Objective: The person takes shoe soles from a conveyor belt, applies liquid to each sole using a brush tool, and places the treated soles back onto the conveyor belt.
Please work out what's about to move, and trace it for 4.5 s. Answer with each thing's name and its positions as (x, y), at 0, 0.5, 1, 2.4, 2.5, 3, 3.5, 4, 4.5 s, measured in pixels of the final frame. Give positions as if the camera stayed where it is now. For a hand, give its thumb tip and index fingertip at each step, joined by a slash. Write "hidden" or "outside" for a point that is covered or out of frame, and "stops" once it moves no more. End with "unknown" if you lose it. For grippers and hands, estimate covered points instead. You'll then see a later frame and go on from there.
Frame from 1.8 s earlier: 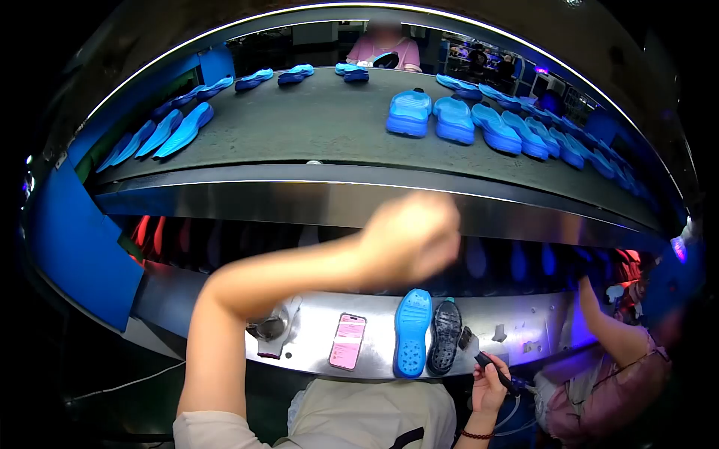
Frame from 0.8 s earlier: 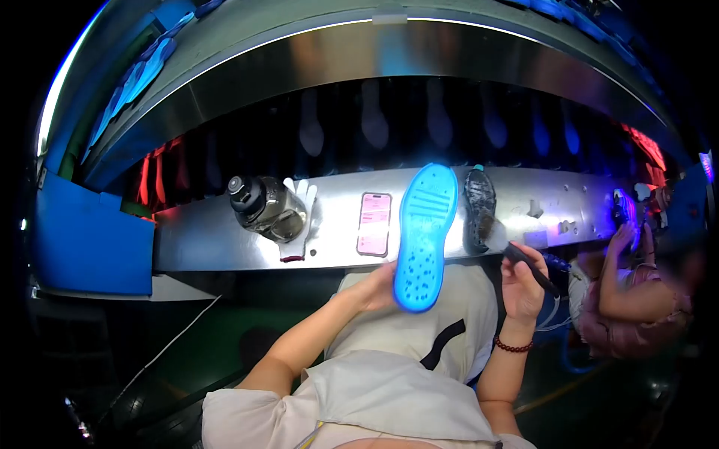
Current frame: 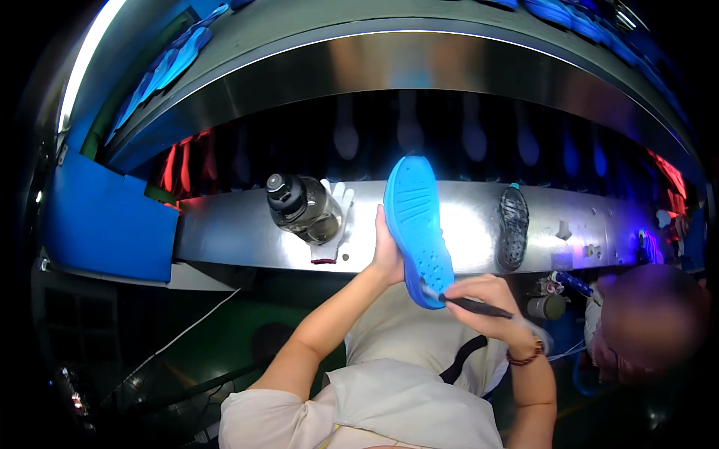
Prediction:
black-handled brush with hose: (470, 304) (491, 261) (501, 290) (509, 293) (505, 323) (464, 322) (491, 298) (483, 310) (495, 291)
blue shoe sole: (419, 231) (447, 249) (409, 205) (456, 255) (444, 246) (422, 231) (412, 215) (456, 178) (459, 165)
left hand: (381, 207)/(439, 213) (397, 211)/(462, 218) (340, 199)/(428, 181) (415, 221)/(438, 235) (398, 206)/(425, 219) (382, 197)/(443, 200) (348, 183)/(428, 171) (400, 203)/(450, 194) (399, 184)/(452, 180)
right hand: (457, 293)/(456, 285) (485, 270)/(482, 254) (488, 300)/(489, 283) (507, 309)/(507, 293) (501, 331)/(502, 315) (458, 306)/(457, 296) (478, 319)/(478, 305) (479, 305)/(478, 287) (479, 308)/(481, 292)

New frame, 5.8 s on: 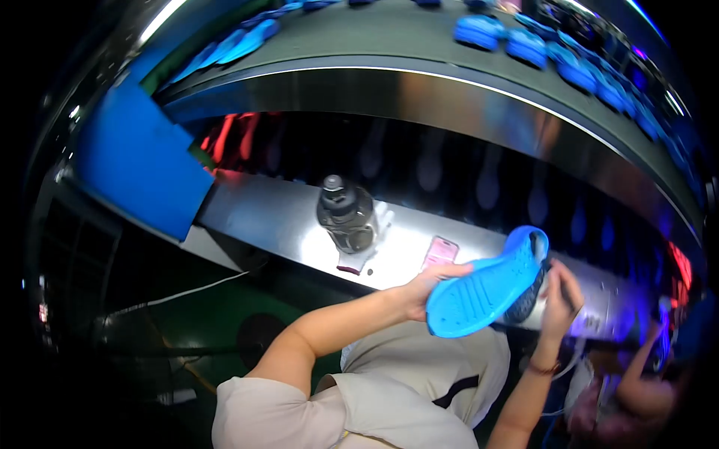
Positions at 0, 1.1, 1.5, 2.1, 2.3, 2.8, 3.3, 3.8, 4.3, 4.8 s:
black-handled brush with hose: (562, 286) (547, 315) (539, 309) (490, 321) (514, 332) (515, 338) (511, 349) (522, 338) (526, 358) (524, 352)
blue shoe sole: (490, 287) (308, 29) stops
blue shoe sole: (479, 31) (471, 41) (416, 229) (464, 278) (464, 289) (482, 277) (463, 236) (521, 246) (487, 303) (467, 280)
left hand: (465, 261)/(483, 275) (456, 35)/(448, 30) (405, 241)/(447, 230) (439, 250)/(482, 265) (436, 252)/(486, 274) (452, 242)/(507, 265) (415, 216)/(490, 221) (467, 246)/(499, 251) (487, 281)/(491, 300) (446, 225)/(467, 250)
right hand: (542, 279)/(544, 267) (545, 315)/(550, 301) (541, 316)/(542, 299) (481, 315)/(484, 308) (504, 330)/(503, 319) (508, 335)/(509, 322) (502, 350)/(506, 336) (505, 347)/(507, 329) (516, 359)/(511, 351) (516, 358)/(521, 342)

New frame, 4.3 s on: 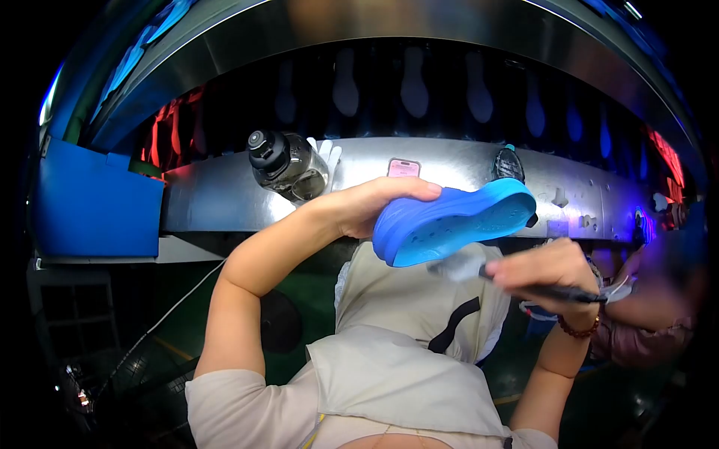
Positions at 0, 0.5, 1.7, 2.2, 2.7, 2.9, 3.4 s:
black-handled brush with hose: (517, 282) (513, 273) (498, 246) (498, 242) (484, 263) (496, 279) (512, 247)
blue shoe sole: (454, 220) (423, 197) (415, 137) (441, 112) (479, 191) (469, 223) (459, 199)
left hand: (440, 194)/(458, 215) (372, 140)/(412, 162) (350, 115)/(436, 115) (377, 129)/(441, 122) (435, 145)/(469, 170) (453, 180)/(466, 205) (431, 185)/(453, 199)
right hand: (504, 284)/(495, 275) (504, 282)/(505, 263) (498, 258)/(497, 236) (468, 274)/(469, 258) (481, 276)/(477, 259) (487, 299)/(479, 289) (510, 264)/(504, 239)

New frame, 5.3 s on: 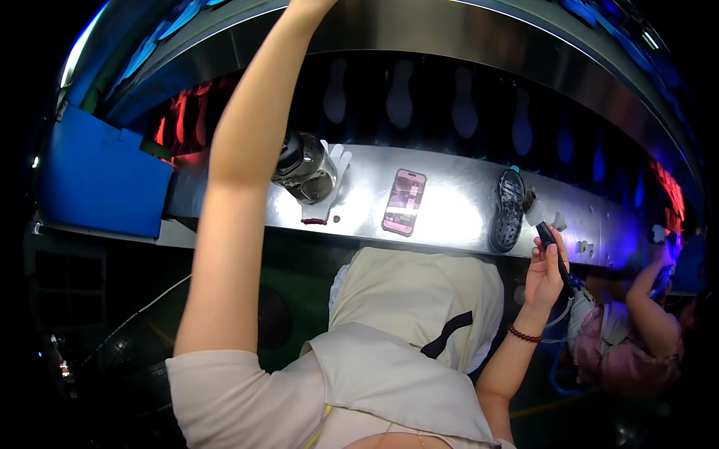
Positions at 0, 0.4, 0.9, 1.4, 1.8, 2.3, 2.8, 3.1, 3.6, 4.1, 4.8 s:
black-handled brush with hose: (547, 238) (545, 247) (502, 250) (507, 221) (492, 288) (508, 259) (505, 267) (498, 287) (504, 258) (509, 301) (511, 292)
blue shoe sole: hidden (358, 158) (465, 257) (461, 251) (444, 231) (477, 244) (457, 194) (440, 168) (461, 154) (492, 233) (454, 221)
left hand: outside (336, 179)/(386, 162) (431, 218)/(482, 240) (431, 214)/(480, 234) (413, 193)/(464, 212) (443, 196)/(492, 219) (404, 168)/(481, 182) (381, 150)/(468, 156) (404, 164)/(476, 168) (467, 206)/(484, 226) (416, 166)/(438, 189)
right hand: (553, 245)/(553, 228) (547, 255)/(549, 235) (506, 255)/(505, 240) (498, 220)/(498, 210) (484, 285)/(481, 272) (509, 263)/(506, 249) (494, 279)/(497, 261) (493, 291)/(496, 276) (500, 263)/(500, 249) (490, 302)/(489, 287) (504, 301)/(506, 283)

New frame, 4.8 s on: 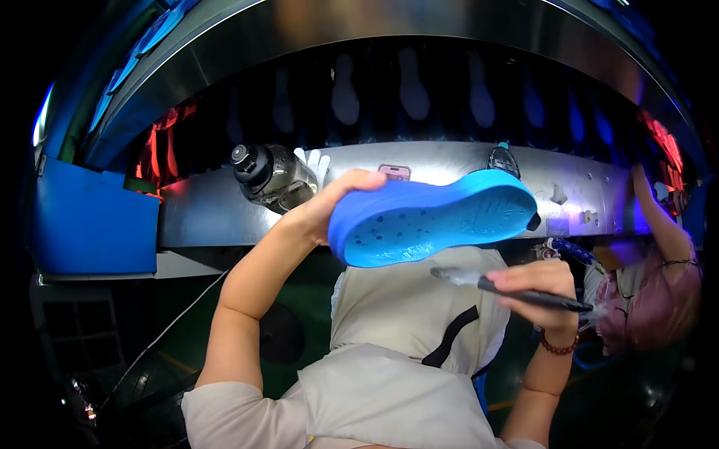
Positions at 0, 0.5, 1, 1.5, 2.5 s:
black-handled brush with hose: (509, 291) (461, 307) (509, 229) (524, 242) (496, 229)
blue shoe sole: (434, 219) (414, 206) (437, 152) (431, 146) (459, 124)
left hand: (378, 165)/(413, 185) (358, 157)/(433, 160) (345, 87)/(458, 85) (332, 82)/(447, 78) (394, 130)/(453, 126)
right hand: (502, 301)/(502, 282) (455, 295)/(454, 284) (498, 256)/(500, 231) (514, 267)/(515, 248) (484, 245)/(485, 223)

